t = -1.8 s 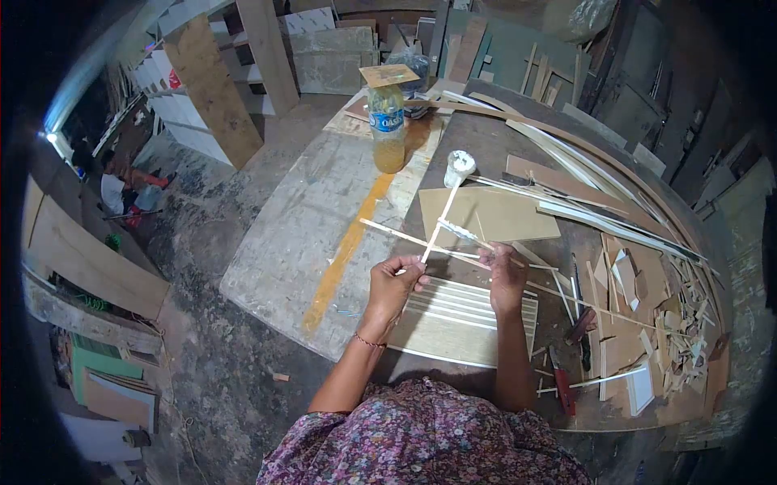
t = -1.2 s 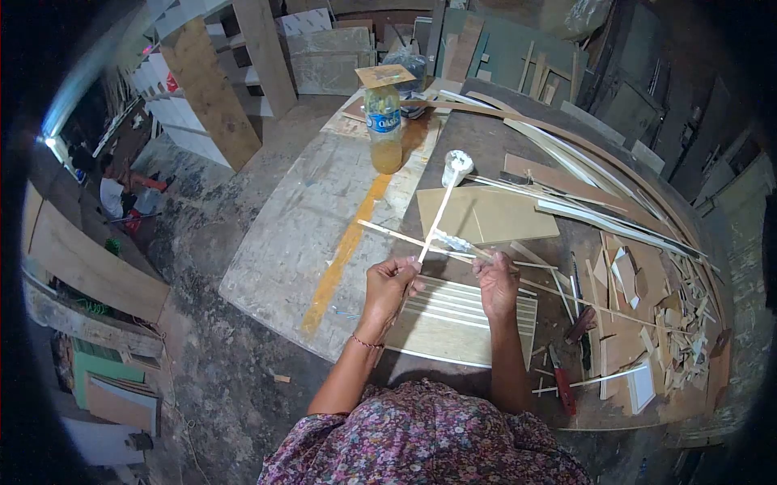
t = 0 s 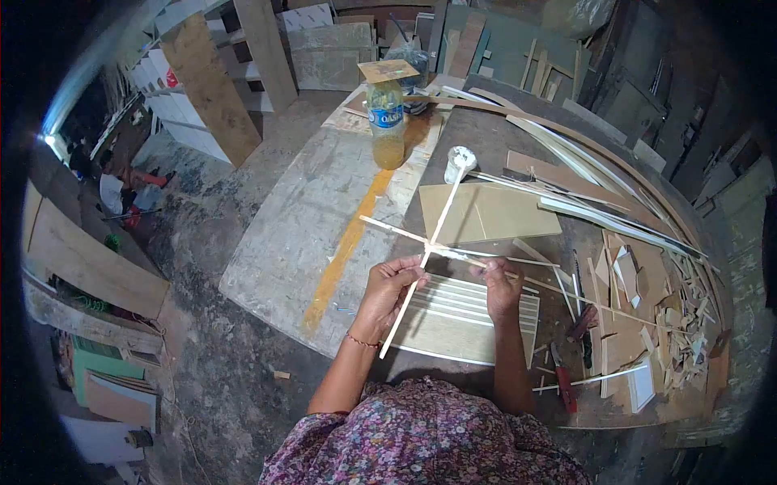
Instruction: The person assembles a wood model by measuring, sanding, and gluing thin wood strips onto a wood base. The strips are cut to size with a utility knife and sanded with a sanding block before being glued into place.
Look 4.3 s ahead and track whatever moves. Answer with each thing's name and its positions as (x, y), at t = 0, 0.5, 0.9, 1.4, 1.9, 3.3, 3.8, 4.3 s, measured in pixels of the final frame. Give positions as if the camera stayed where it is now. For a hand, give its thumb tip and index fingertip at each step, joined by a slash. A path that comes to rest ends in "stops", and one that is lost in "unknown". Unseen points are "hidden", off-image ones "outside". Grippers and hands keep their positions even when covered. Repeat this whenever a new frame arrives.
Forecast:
thin pale wood strip: (424, 261) (429, 257) (431, 254) (440, 252) (435, 250) (435, 250) (435, 244) (436, 237)
wood-handled glue spreader: (472, 261) (485, 235) (481, 253) (490, 236) (482, 246) (480, 245) (476, 260) (477, 244)
right hand: (492, 262)/(484, 259) (507, 241)/(496, 238) (508, 254)/(495, 252) (517, 238)/(507, 234) (504, 255)/(497, 250) (503, 254)/(490, 251) (492, 265)/(482, 261) (493, 254)/(487, 249)

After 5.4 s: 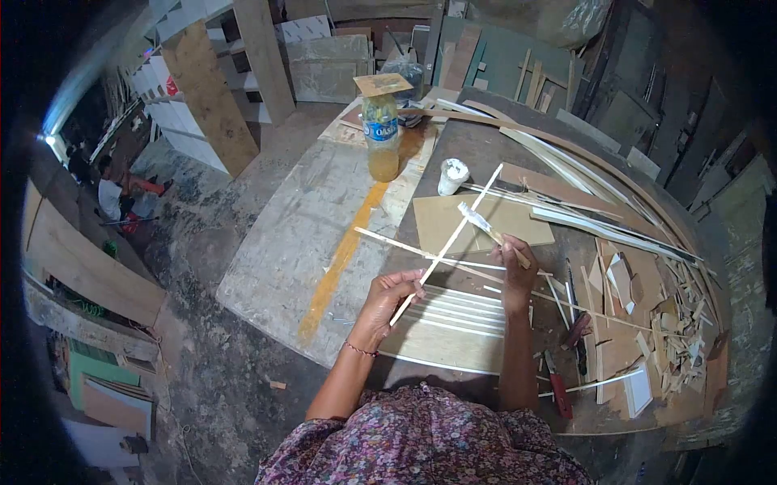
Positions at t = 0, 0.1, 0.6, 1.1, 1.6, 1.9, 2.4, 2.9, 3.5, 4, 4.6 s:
thin pale wood strip: (448, 244) (448, 242) (447, 235) (440, 235) (434, 230) (441, 227) (452, 220) (453, 225) (458, 229) (453, 229) (452, 218)
wood-handled glue spreader: (493, 234) (491, 236) (470, 256) (458, 265) (472, 273) (475, 258) (459, 274) (465, 266) (476, 260) (457, 275) (459, 276)
right hand: (505, 246)/(502, 239) (504, 248)/(500, 242) (483, 267)/(479, 260) (472, 277)/(470, 267) (487, 282)/(485, 274) (487, 270)/(486, 263) (473, 281)/(470, 273) (478, 277)/(475, 270) (484, 274)/(485, 265) (471, 283)/(470, 273) (478, 279)/(467, 275)

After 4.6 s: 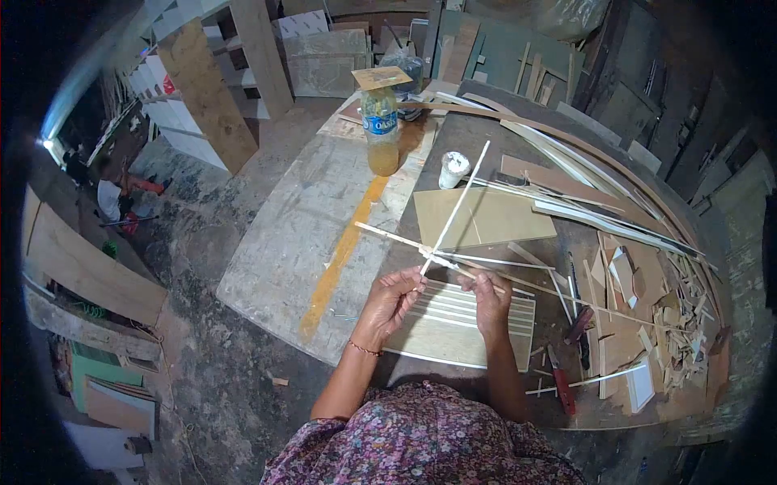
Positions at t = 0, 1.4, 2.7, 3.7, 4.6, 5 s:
thin pale wood strip: (454, 212) (438, 213) (442, 204) (433, 218) (440, 229) (456, 220)
wood-handled glue spreader: (461, 270) (467, 270) (475, 251) (452, 275) (466, 281) (489, 286)
right hand: (481, 274)/(470, 270) (481, 277)/(477, 272) (494, 263)/(485, 259) (468, 286)/(463, 278) (481, 292)/(477, 285) (512, 292)/(505, 291)

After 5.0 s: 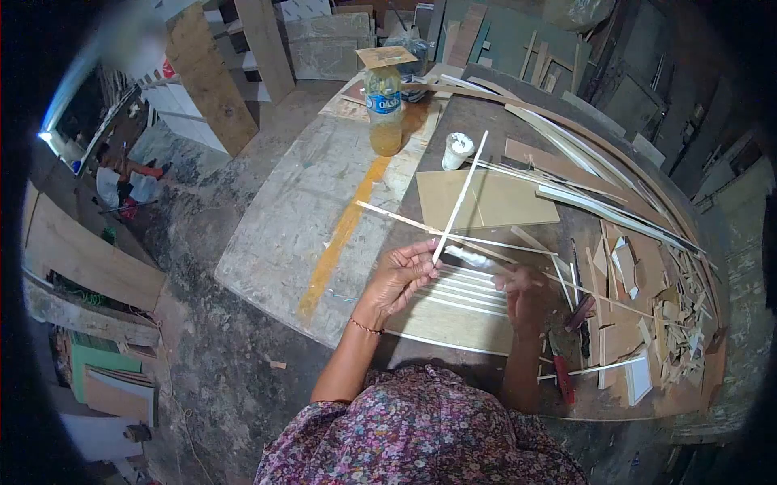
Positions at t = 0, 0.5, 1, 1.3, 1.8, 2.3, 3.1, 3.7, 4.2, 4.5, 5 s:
thin pale wood strip: (461, 198) (461, 188) (436, 179) (437, 189) (448, 187) (439, 192) (414, 188) (415, 191) (399, 197) (409, 195) (411, 193)
wood-handled glue spreader: (493, 267) (481, 262) (484, 254) (473, 261) (476, 268) (469, 276) (471, 272) (470, 284) (462, 288) (462, 271) (468, 275)
left hand: (431, 265)/(436, 244) (439, 268)/(440, 241) (436, 268)/(436, 242) (431, 268)/(433, 244) (418, 254)/(434, 246) (414, 252)/(431, 250) (408, 255)/(420, 252) (408, 258)/(419, 253) (397, 248)/(410, 243) (402, 251)/(415, 246) (404, 254)/(415, 250)
right hand: (516, 273)/(509, 272) (504, 258)/(499, 255) (506, 266)/(502, 263) (488, 278)/(486, 271) (491, 284)/(490, 278) (485, 293)/(483, 285) (490, 282)/(484, 279) (490, 284)/(483, 285) (482, 299)/(478, 293) (480, 284)/(476, 281) (492, 276)/(483, 279)

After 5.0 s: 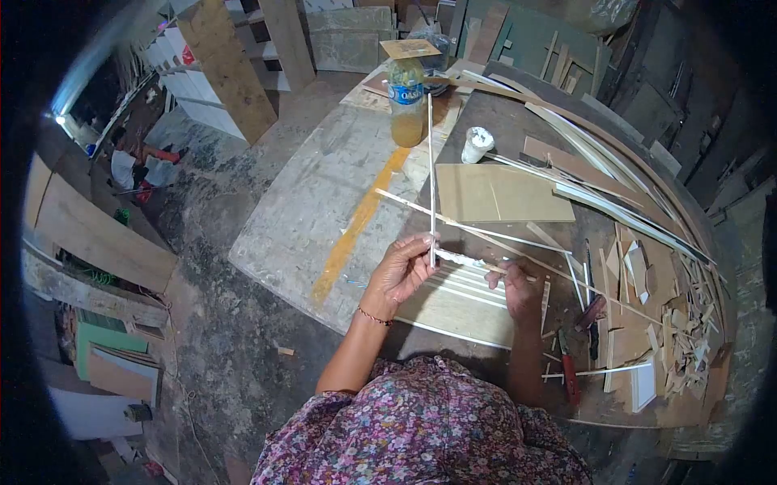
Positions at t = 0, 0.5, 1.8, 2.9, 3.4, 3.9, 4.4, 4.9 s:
thin pale wood strip: (432, 179) (438, 181) (475, 165) (475, 219) (485, 306) (484, 316) (484, 310) (482, 308)
wood-handled glue spreader: (484, 266) (482, 268) (501, 146) (487, 144) stops
left hand: (422, 240)/(434, 237) (433, 242)/(443, 237) (462, 233)/(463, 232) (399, 276)/(403, 268) (415, 309)/(419, 300) (428, 312)/(430, 299) (450, 325)/(446, 303) (457, 319)/(445, 302)
right hand: (508, 266)/(500, 268) (514, 260)/(498, 265) (507, 147)/(509, 149) (548, 132)/(533, 141) (561, 300)/(555, 298) (550, 323)/(546, 323) (542, 316)/(539, 317) (537, 316)/(533, 318)

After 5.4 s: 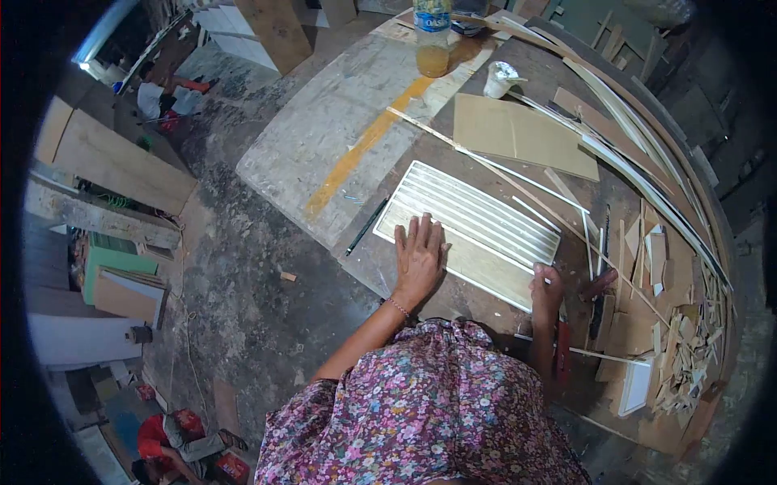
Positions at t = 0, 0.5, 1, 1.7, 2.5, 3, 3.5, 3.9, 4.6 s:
right hand: (538, 267)/(535, 270) (539, 278)/(543, 274) (537, 276)/(545, 271) (544, 280)/(549, 276) stops

